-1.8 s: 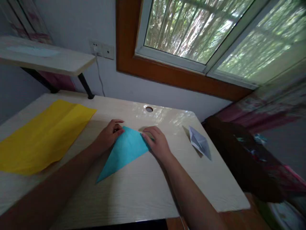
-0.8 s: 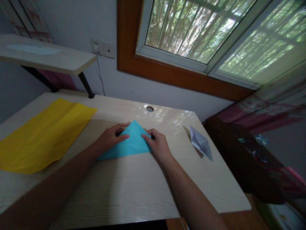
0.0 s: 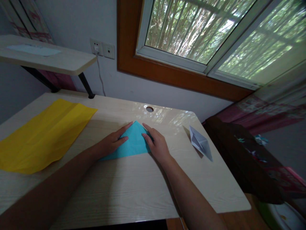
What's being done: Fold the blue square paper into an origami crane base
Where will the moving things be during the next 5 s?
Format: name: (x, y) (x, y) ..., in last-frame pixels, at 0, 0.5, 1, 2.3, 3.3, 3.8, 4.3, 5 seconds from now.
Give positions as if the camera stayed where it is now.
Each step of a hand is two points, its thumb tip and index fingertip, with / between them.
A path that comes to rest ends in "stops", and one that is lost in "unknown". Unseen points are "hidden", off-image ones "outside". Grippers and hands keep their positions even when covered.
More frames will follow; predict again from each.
blue origami paper: (134, 142) (135, 146) (134, 144) (142, 125) (137, 121) (137, 121) (137, 121) (139, 126)
left hand: (128, 138)/(132, 123) (129, 141)/(135, 126) (129, 140)/(133, 123) (134, 142)/(132, 129) (128, 136)/(126, 126) (128, 137)/(127, 129) (128, 138)/(128, 129) (131, 142)/(132, 135)
right hand: (144, 135)/(142, 124) (143, 136)/(140, 128) (145, 134)/(142, 128) (141, 134)/(142, 141) (162, 125)/(166, 123) (166, 124)/(166, 126) (172, 122)/(170, 124) (152, 129)/(151, 130)

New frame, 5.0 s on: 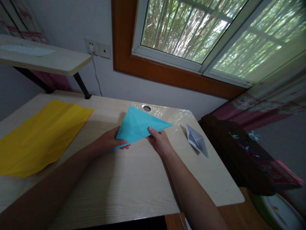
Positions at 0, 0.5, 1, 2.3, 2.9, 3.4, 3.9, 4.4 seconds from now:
blue origami paper: (137, 126) (134, 136) (133, 136) (140, 136) stops
left hand: (129, 142)/(129, 134) (127, 131)/(125, 122) (123, 129)/(122, 120) (124, 130)/(125, 125) (125, 133)/(126, 127) (126, 136)/(127, 128) (127, 136)/(128, 128) (128, 135)/(130, 126)
right hand: (149, 128)/(149, 129) (139, 138)/(142, 137) (141, 135)/(143, 140) (144, 132)/(141, 130) (144, 133)/(141, 129) (143, 134)/(141, 129) stops

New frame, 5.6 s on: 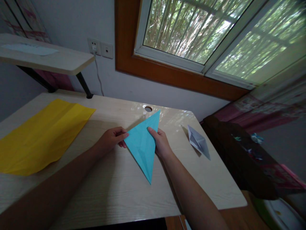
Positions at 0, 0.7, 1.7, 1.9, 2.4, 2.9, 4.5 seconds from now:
blue origami paper: (143, 143) (143, 153) (141, 139) (142, 135) (142, 135) (141, 133) (133, 133)
left hand: (130, 134)/(127, 137) (131, 142)/(126, 145) (128, 132)/(124, 135) (127, 131)/(124, 133) (127, 130)/(126, 126) (126, 128)/(124, 126) (122, 127)/(122, 121)
right hand: (150, 128)/(147, 130) (155, 125)/(152, 128) (152, 126)/(151, 126) (150, 129)/(154, 123) (151, 128)/(157, 120) (150, 129)/(154, 123) (147, 130)/(148, 124)

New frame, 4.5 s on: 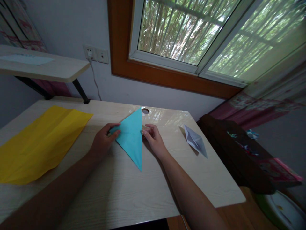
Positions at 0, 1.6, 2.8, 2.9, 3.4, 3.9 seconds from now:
blue origami paper: (131, 135) (125, 137) (129, 141) (128, 141) (129, 144) (129, 144)
left hand: (120, 131)/(119, 125) (117, 129)/(115, 126) (112, 126)/(111, 121) (118, 132)/(118, 125) (123, 149)/(125, 131) (123, 150)/(125, 133)
right hand: (144, 132)/(145, 126) (138, 152)/(139, 123) (149, 132)/(148, 129) (148, 134)/(146, 131) (135, 154)/(135, 131) (136, 154)/(135, 134)

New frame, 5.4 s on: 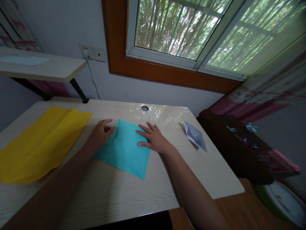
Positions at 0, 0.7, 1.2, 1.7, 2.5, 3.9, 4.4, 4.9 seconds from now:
blue origami paper: (124, 148) (124, 145) (119, 127) (130, 124) (132, 133) (138, 139) stops
left hand: (115, 127)/(113, 120) (115, 126)/(109, 116) (102, 119)/(86, 112) (112, 124)/(108, 116) (120, 129)/(117, 123) (120, 130)/(118, 125) (123, 135)/(123, 134) (118, 130)/(118, 128)

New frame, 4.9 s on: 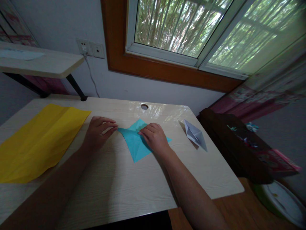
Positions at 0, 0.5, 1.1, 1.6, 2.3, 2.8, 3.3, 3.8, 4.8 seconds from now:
blue origami paper: (137, 139) (133, 140) (129, 132) (127, 128) (134, 126) (139, 122) (137, 127) (137, 141) (133, 136)
left hand: (117, 128)/(117, 127) (123, 135)/(126, 137) (114, 128)/(115, 127) (110, 124)/(110, 124) (114, 126)/(115, 126) (117, 129)/(117, 130) (116, 126)/(118, 128) (123, 133)/(123, 121) (117, 131)/(116, 122)
right hand: (139, 134)/(139, 133) (135, 137)/(135, 136) (153, 126)/(153, 127) (164, 120)/(163, 121) (145, 130)/(146, 132) (152, 123)/(153, 127) (153, 123)/(153, 125) (148, 128)/(148, 130) (152, 124)/(152, 121)

